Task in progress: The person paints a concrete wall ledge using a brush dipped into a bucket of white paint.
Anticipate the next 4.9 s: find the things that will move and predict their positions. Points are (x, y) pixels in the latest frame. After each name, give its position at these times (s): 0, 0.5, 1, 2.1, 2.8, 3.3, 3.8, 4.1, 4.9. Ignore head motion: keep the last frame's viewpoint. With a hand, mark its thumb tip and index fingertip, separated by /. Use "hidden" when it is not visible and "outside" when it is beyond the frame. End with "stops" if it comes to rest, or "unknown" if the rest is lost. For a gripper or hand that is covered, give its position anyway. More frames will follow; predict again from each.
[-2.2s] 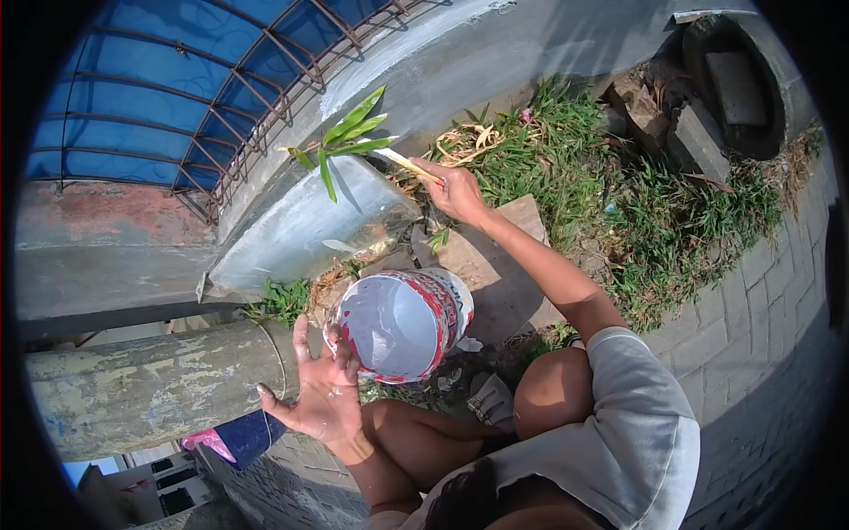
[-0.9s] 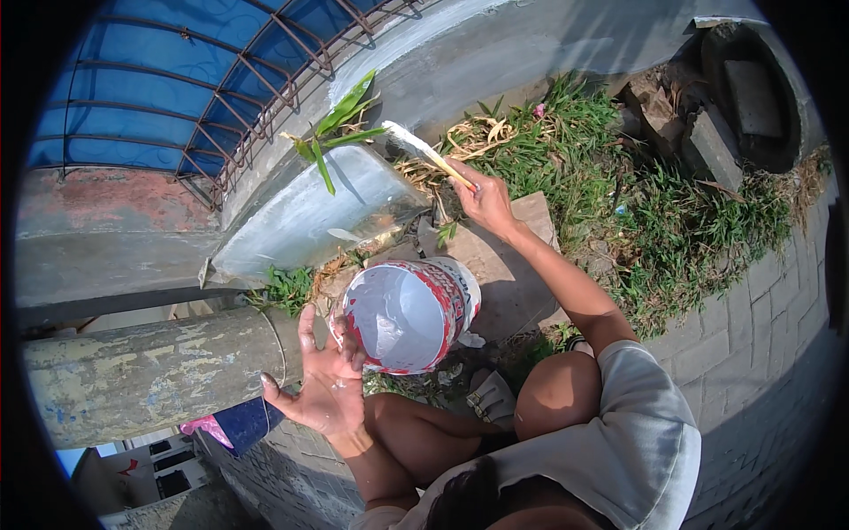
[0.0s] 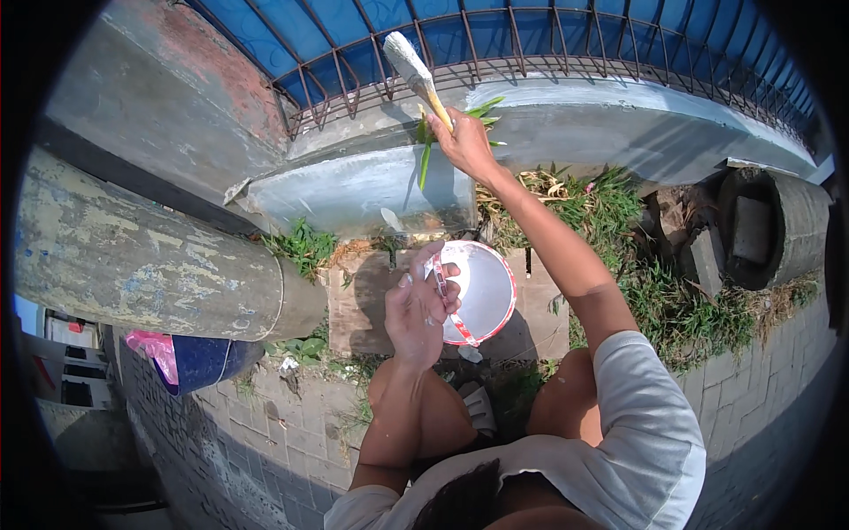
white and red paint bucket: (467, 291) (453, 312) (459, 307) (507, 293) (523, 297) (535, 299) (533, 297) (531, 302) (518, 312)
wooden-handled paintbrush: (421, 82) (329, 129) (567, 179) (606, 187) (619, 175) (502, 187) (683, 190) (592, 175) (495, 202)
left hand: (399, 273)/(439, 243) (404, 299)/(435, 260) (385, 307)/(420, 259) (420, 301)/(440, 260) (445, 301)/(458, 258) (462, 295)/(473, 255) (445, 299)/(461, 252) (449, 304)/(463, 253) (422, 335)/(440, 270)
right hand: (428, 113)/(435, 118) (358, 153)/(372, 152) (560, 208)/(558, 204) (599, 200)/(603, 196) (621, 196)/(625, 188) (518, 207)/(514, 188) (679, 196)/(685, 193) (585, 189)/(592, 182) (504, 214)/(502, 197)

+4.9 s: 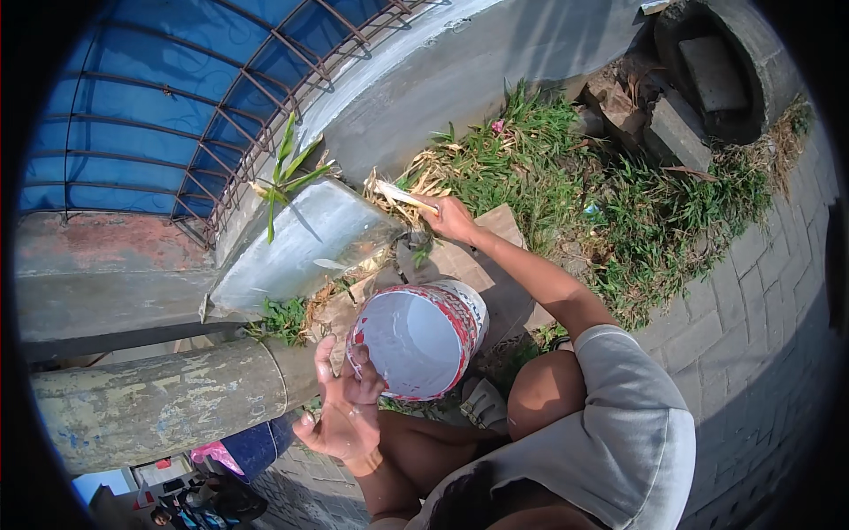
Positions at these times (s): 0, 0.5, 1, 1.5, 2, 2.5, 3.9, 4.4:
white and red paint bucket: (417, 339) (384, 352) (397, 345) (408, 345) (422, 330) (413, 360) (302, 427) (313, 448)
wooden-handled paintbrush: (409, 199) (551, 74) (398, 132) (472, 74) (555, 54) (458, 127) (320, 360) (367, 381)
left hand: (299, 411)/(324, 331) (284, 432)/(306, 350) (294, 410)/(321, 330) (303, 415)/(325, 331) (296, 404)/(319, 328) (271, 411)/(287, 328) (232, 448)/(232, 373) (245, 456)/(247, 379)
right hand: (422, 206)/(413, 190) (545, 94)/(553, 83) (422, 145)/(413, 127) (469, 107)/(479, 84) (572, 70)/(569, 59) (484, 143)/(473, 124) (322, 352)/(321, 330) (375, 375)/(366, 362)

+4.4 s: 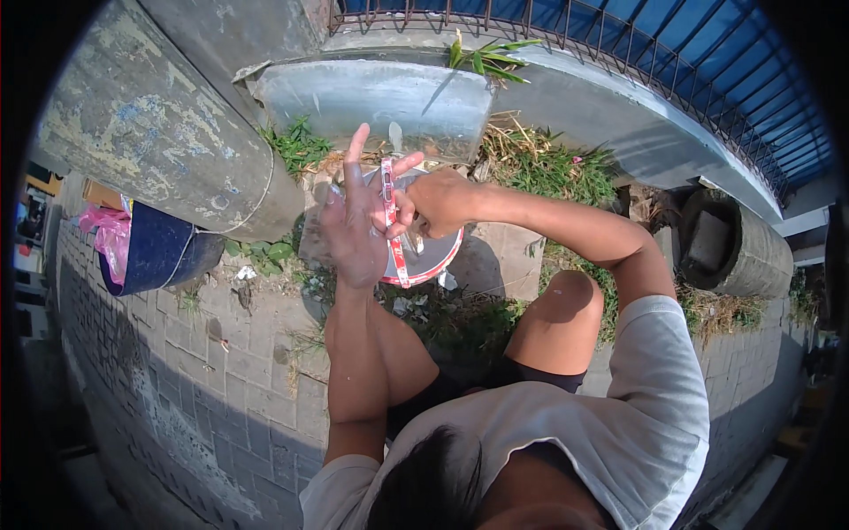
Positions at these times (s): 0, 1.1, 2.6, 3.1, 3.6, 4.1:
white and red paint bucket: (411, 236) (374, 201) (308, 231) (297, 231) stops
wooden-handled paintbrush: (417, 232) (457, 170) (338, 31) (340, 28) (343, 36) (361, 39)
left hand: (318, 182)/(364, 124) (280, 180)/(321, 128) (325, 190)/(331, 150) (313, 191)/(322, 153) (309, 192)/(325, 151) (305, 197)/(319, 156)
right hand: (436, 230)/(432, 215) (497, 167)/(485, 155) (334, 17)/(343, 5) (333, 13)/(338, 2) (347, 20)/(355, 9) (365, 16)/(373, 13)

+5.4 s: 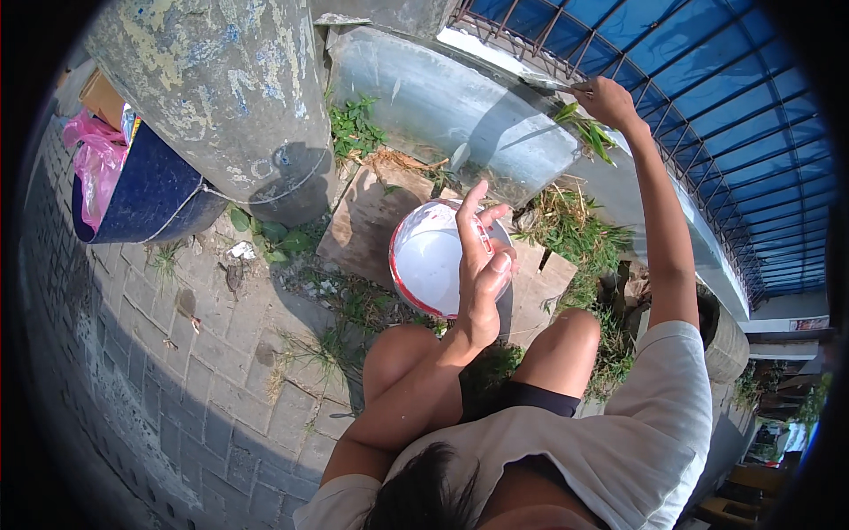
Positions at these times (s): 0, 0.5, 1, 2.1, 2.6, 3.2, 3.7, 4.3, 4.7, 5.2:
white and red paint bucket: (444, 260) (462, 260) (470, 263) (453, 262) (449, 263) (444, 261) (487, 263) (507, 271) (480, 275) (454, 264)
wooden-handled paintbrush: (557, 87) (563, 92) (566, 97) (612, 117) (548, 73) (582, 105) (634, 142) (598, 123) (556, 86) (556, 90)
left hand: (501, 250)/(478, 180) (509, 251)/(489, 185) (516, 253)/(499, 189) (499, 255)/(488, 186) (500, 259)/(490, 188) (495, 259)/(488, 190) (491, 257)/(496, 192) (509, 257)/(507, 199) (511, 264)/(505, 198) (495, 256)/(492, 195)
right hand: (581, 91)/(579, 85) (588, 97)/(585, 96) (584, 92)/(589, 93) (635, 110)/(636, 107) (578, 80)/(585, 82) (599, 101)/(607, 107) (638, 144)/(639, 150) (616, 132)/(618, 134) (573, 90)/(579, 94) (565, 85)/(568, 88)

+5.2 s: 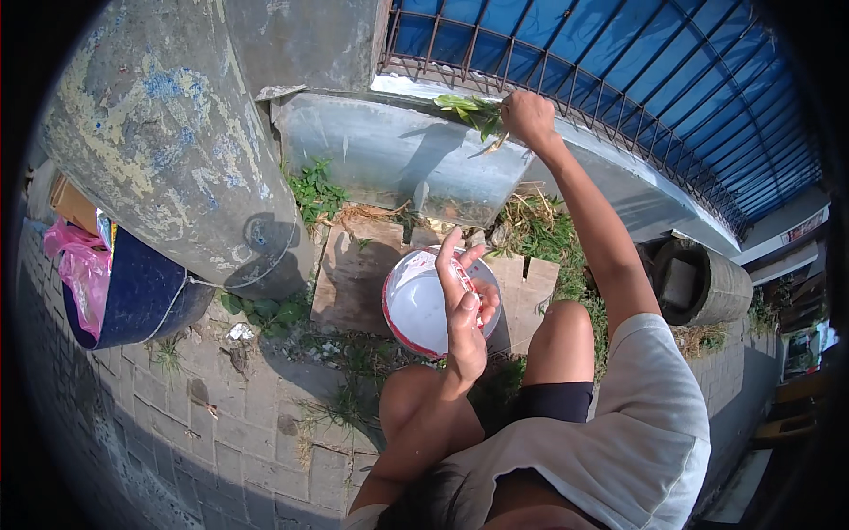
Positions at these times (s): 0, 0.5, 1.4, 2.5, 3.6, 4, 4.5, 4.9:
white and red paint bucket: (436, 302) (422, 309) (449, 299) (508, 302) (491, 312) (475, 298) (486, 306) (495, 289)
wooden-handled paintbrush: (491, 109) (419, 87) (533, 110) hidden (410, 86) (553, 112) (420, 84) (581, 138)
left hand: (469, 286)/(455, 229) (465, 293)/(449, 230) (471, 287)/(459, 229) (511, 279)/(493, 228) (526, 291)/(504, 231) (514, 291)/(492, 228) stops
right hand: (498, 101)/(501, 102) (440, 86)/(446, 89) (539, 112)/(540, 113) (514, 108)/(512, 110) (429, 89)/(424, 82) (564, 96)/(564, 91) (447, 81)/(443, 77) (602, 135)/(599, 131)

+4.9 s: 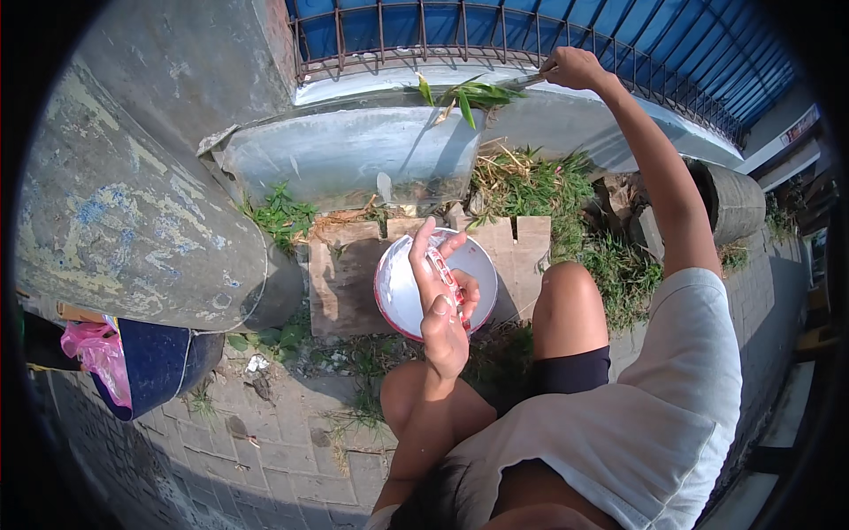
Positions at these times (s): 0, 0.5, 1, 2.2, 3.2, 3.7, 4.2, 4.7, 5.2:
white and red paint bucket: (434, 286) (482, 276) (515, 253) hidden hidden hidden hidden hidden hidden
wooden-handled paintbrush: (527, 81) (503, 84) (539, 91) (689, 275) hidden hidden hidden hidden hidden
left hand: (445, 292)/(429, 216) (448, 276)/(436, 212) (473, 260)/(449, 208) unknown
right hand: (548, 71)/(544, 67) (531, 82)/(525, 77) (559, 101)/(560, 98) (692, 276)/(691, 287) unknown

